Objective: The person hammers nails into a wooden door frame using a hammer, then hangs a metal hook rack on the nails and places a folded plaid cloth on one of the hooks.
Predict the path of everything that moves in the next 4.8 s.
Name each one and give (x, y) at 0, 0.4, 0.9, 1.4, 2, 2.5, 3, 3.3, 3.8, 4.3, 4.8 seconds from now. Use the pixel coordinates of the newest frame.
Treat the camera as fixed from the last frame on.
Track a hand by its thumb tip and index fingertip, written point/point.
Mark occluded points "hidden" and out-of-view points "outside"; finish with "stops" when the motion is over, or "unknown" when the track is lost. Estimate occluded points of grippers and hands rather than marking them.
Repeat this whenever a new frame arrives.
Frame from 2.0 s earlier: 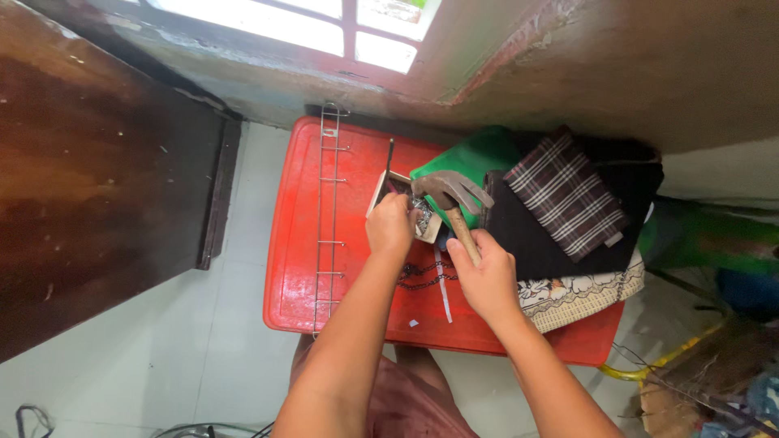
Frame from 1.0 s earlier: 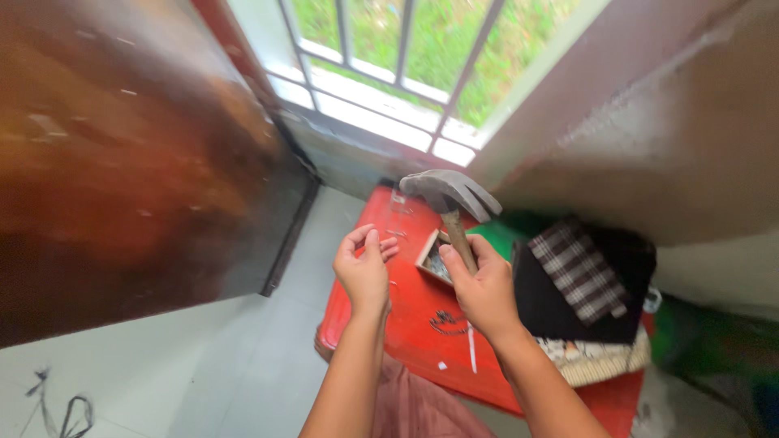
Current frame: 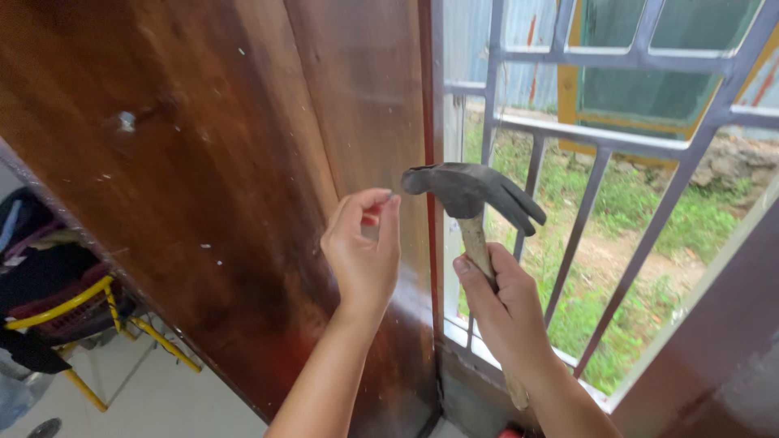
claw hammer with wooden handle: (472, 234) (473, 168) (470, 139) (471, 137) (473, 133) (475, 132) (473, 136) (473, 133) (463, 106) (470, 96) (459, 89)
small silver nail: (392, 195) (404, 83) (412, 55) (411, 53) (409, 51) (410, 55) (411, 52) (412, 51) (414, 50) (416, 48) (414, 40)
left hand: (392, 199)/(387, 196) (404, 84)/(400, 82) (408, 70)/(412, 61) (407, 70)/(413, 62) (402, 65)/(411, 65) (404, 68)/(411, 65) (404, 66)/(412, 69) (405, 61)/(412, 46) (401, 63)/(410, 41) (404, 58)/(408, 40) (405, 49)/(408, 45)
right hand: (459, 264)/(460, 272) (457, 187)/(462, 205) (456, 158)/(456, 167) (457, 154)/(457, 165) (459, 150)/(459, 160) (461, 149)/(461, 161) (459, 152)/(460, 164) (459, 148)/(460, 162) (449, 121)/(449, 130) (453, 110)/(456, 121) (448, 104)/(451, 111)

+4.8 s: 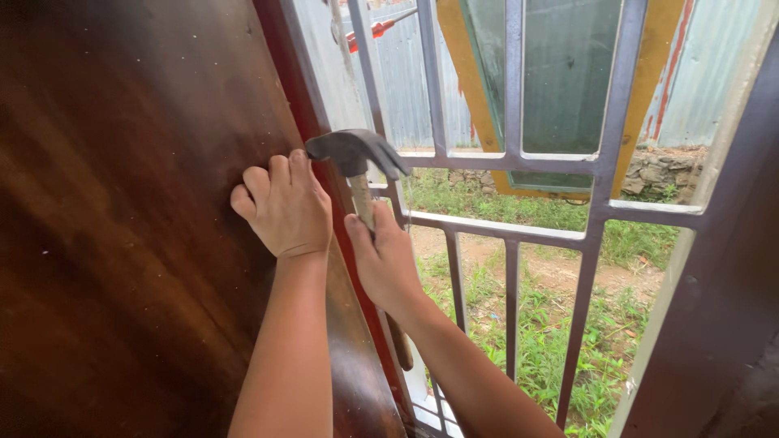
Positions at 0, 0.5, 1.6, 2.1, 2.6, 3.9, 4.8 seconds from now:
claw hammer with wooden handle: (362, 200) (369, 197) (381, 192) (386, 187) (386, 185) (361, 195) (388, 183)
left hand: (298, 165)/(300, 161) (297, 161)/(298, 159) (301, 157)/(298, 162) (300, 155)/(297, 163) (312, 176)/(298, 160) (277, 218)/(243, 160) (278, 216)/(245, 159)
right hand: (353, 218)/(359, 221) (358, 217)/(364, 225) (364, 211)/(371, 222) (370, 206)/(375, 218) (372, 205)/(378, 214) (352, 214)/(361, 229) (370, 200)/(372, 216)

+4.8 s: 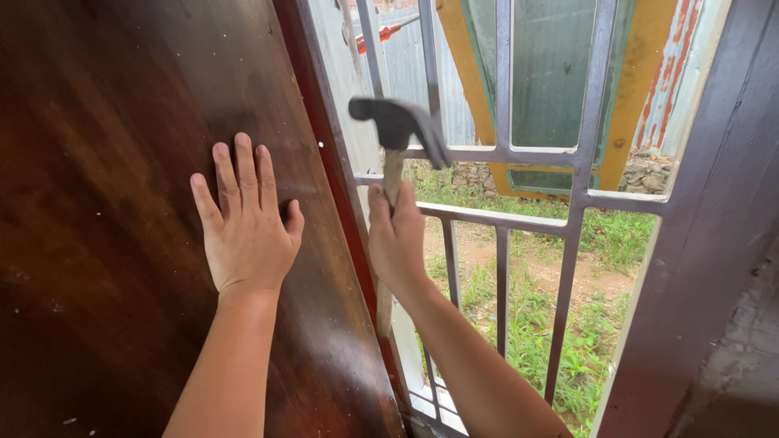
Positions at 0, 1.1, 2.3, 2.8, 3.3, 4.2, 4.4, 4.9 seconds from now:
claw hammer with wooden handle: (392, 174) (367, 185) (369, 190) (358, 196) (380, 185) (393, 200) (383, 208) (370, 202)
right hand: (375, 190)/(376, 204) (353, 198)/(360, 212) (355, 202)/(362, 214) (349, 211)/(352, 217) (361, 197)/(366, 211) (372, 208)/(374, 220) (363, 212)/(364, 224) (352, 212)/(352, 218)

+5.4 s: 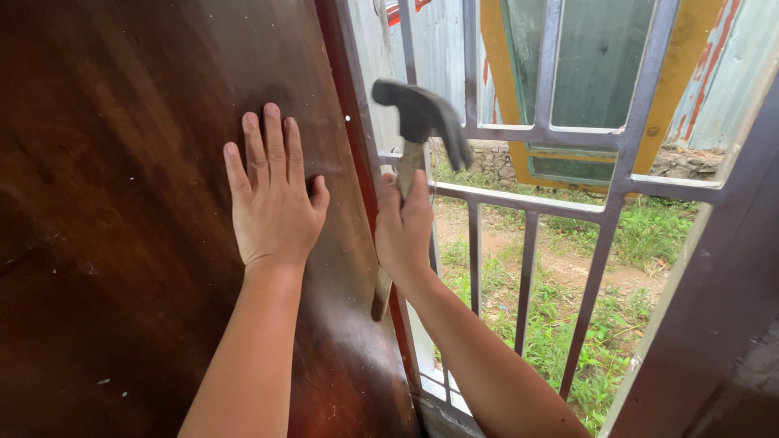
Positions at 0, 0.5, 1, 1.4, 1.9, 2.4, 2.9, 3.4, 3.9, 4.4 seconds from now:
claw hammer with wooden handle: (409, 167) (393, 162) (415, 155) (457, 133) (427, 144) (405, 162) (394, 167) (424, 150) (449, 143) (436, 152)
right hand: (388, 177)/(388, 192) (380, 178)/(389, 195) (393, 173)/(393, 178) (432, 150)/(435, 162) (409, 165)/(411, 174) (387, 178)/(391, 191) (381, 182)/(388, 196) (403, 167)/(403, 179) (424, 154)/(427, 171) (414, 167)/(414, 180)

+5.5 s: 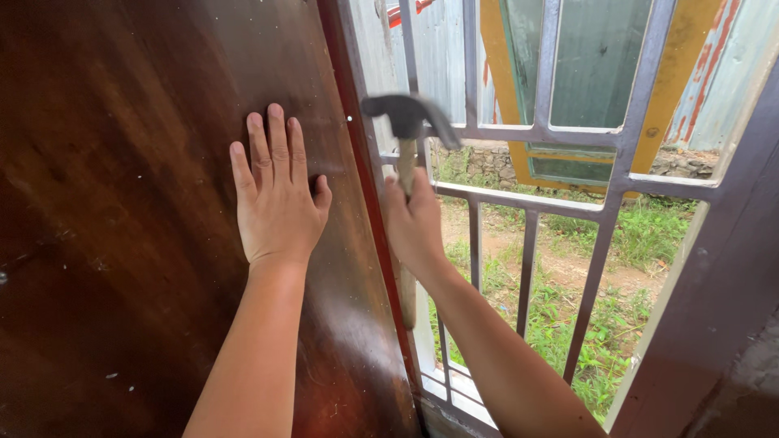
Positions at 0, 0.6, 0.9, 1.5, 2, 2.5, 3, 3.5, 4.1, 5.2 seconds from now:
claw hammer with wooden handle: (407, 164) (443, 147) (386, 185) (399, 172) (438, 144) (440, 144) (422, 171) (489, 264) outside outside
left hand: (317, 177)/(288, 118) (317, 176)/(288, 118) (318, 178)/(290, 119) (318, 176)/(290, 118) (317, 176)/(290, 118) (318, 174)/(291, 118) (322, 175)/(294, 116) (360, 208)/(332, 152) (517, 434)/(498, 375) outside
right hand: (389, 179)/(394, 194) (418, 164)/(419, 172) (375, 198)/(387, 211) (383, 184)/(389, 196) (412, 162)/(411, 172) (416, 157)/(420, 173) (403, 185)/(406, 196) (463, 278)/(463, 283) outside outside

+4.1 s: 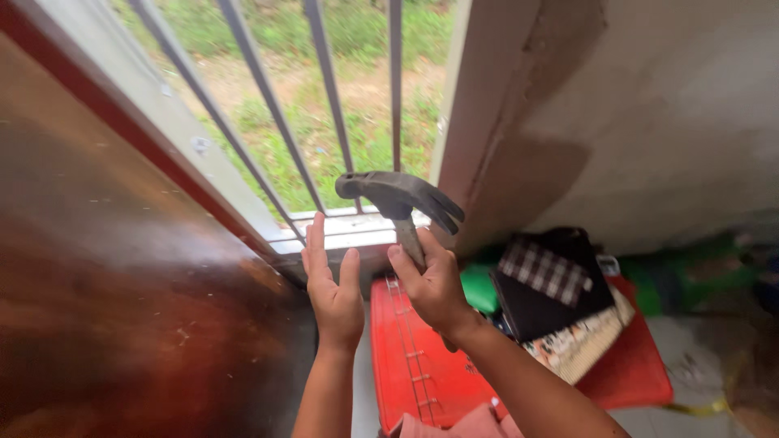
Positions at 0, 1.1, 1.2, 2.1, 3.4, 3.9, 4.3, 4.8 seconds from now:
claw hammer with wooden handle: (408, 236) (518, 314) (522, 317) (529, 304) (533, 297) (536, 299) (535, 301) (528, 319)
small silver nail: hidden hidden hidden hidden hidden hidden (489, 297) (484, 312)
left hand: (354, 253)/(321, 215) (465, 331)/(446, 308) (461, 338)/(442, 318) (481, 315)/(469, 304) (483, 297)/(482, 296) (481, 294)/(481, 292) (491, 297)/(485, 301) (485, 314)/(482, 315)
right hand: (396, 252)/(403, 263) (520, 330)/(523, 329) (523, 332)/(526, 330) (531, 316)/(538, 318) (531, 308)/(536, 311) (533, 309)/(537, 311) (532, 313)/(537, 316) (528, 332)/(533, 335)

